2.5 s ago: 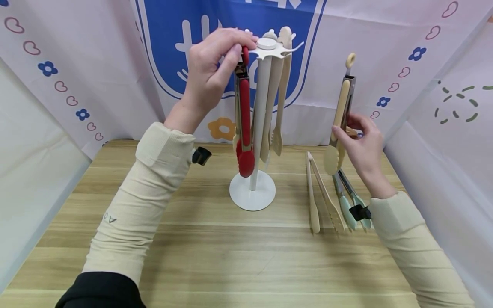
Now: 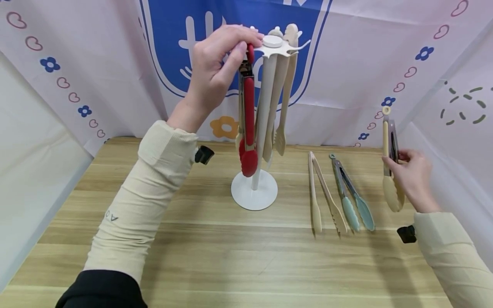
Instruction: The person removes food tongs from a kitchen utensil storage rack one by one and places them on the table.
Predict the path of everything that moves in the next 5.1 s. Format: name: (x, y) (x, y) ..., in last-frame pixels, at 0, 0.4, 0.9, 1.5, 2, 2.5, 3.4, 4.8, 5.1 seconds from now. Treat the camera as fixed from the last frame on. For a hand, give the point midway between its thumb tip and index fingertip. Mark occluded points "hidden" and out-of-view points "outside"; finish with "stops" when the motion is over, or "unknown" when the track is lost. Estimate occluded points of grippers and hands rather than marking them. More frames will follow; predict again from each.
cream silicone and steel tongs: (391, 160) (389, 168) (383, 170) (379, 179) (376, 184) (371, 187) stops
right hand: (382, 156) (379, 164) (374, 170) (369, 177) (366, 185) (363, 190) (354, 157) (333, 99) (328, 85)

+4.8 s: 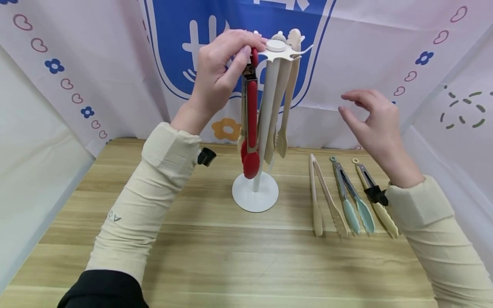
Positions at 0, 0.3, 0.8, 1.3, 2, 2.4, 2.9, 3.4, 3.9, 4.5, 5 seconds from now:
red silicone and steel tongs: (251, 115) (251, 115) (251, 115) (251, 115) (251, 115) (251, 115) (251, 115) (259, 116) (265, 117) (272, 118) (273, 118)
white rotating utensil rack: (264, 121) (264, 121) (264, 121) (264, 121) (264, 121) (266, 121) (266, 121) (269, 122) (275, 121) (280, 122) (280, 123)
right hand: (335, 102) (330, 88) (323, 70) (308, 52) (282, 48) (282, 51) (283, 54) (290, 53) (299, 52) (308, 49) (308, 48)

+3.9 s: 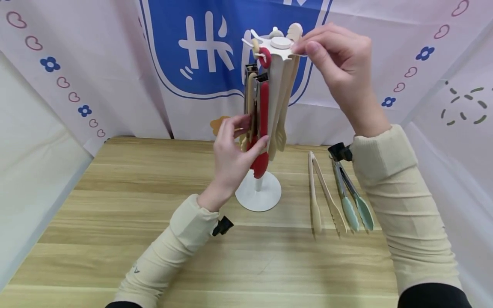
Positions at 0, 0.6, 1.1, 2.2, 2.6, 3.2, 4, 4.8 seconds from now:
red silicone and steel tongs: (262, 115) (269, 116) (269, 116) (261, 113) (241, 115) (217, 126) (207, 157) (202, 181)
left hand: (252, 127) (260, 132) (260, 135) (253, 138) (237, 140) (213, 144) (200, 162) (196, 183)

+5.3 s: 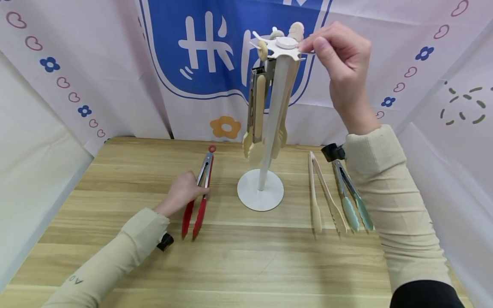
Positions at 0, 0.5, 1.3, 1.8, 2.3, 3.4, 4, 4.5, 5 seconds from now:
red silicone and steel tongs: (203, 187) (204, 191) (202, 192) (206, 198) stops
left hand: (197, 189) (199, 192) (201, 192) (205, 186) (212, 179) (245, 139) stops
right hand: (304, 46) (304, 45) (302, 45) (294, 41) (286, 53) stops

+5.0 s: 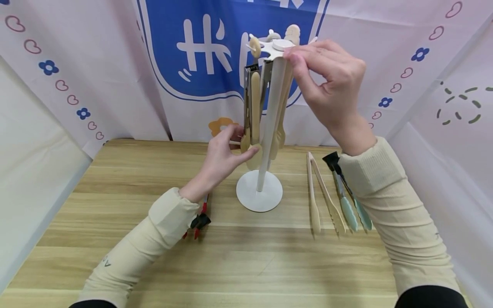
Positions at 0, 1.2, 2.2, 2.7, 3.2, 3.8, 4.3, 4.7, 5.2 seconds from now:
cream silicone and steel tongs: (253, 104) (246, 104) (207, 114) (195, 126) (185, 137) (178, 154) (174, 167) (174, 178) (175, 186)
left hand: (245, 140) (240, 139) (202, 147) (188, 155) (178, 162) (169, 173) (164, 186) (164, 193) (165, 201)

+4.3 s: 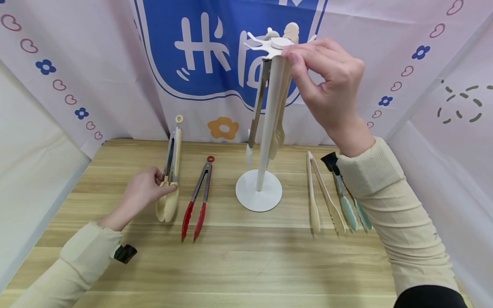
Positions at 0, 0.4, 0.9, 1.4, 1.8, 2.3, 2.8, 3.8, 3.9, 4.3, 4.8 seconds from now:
cream silicone and steel tongs: (172, 168) (172, 178) (173, 187) (175, 190) (176, 191) (176, 197) stops
left hand: (163, 186) (163, 194) (164, 201) (166, 205) (168, 205) (169, 206) (169, 196) (182, 190) (181, 190) (184, 188) (201, 164)

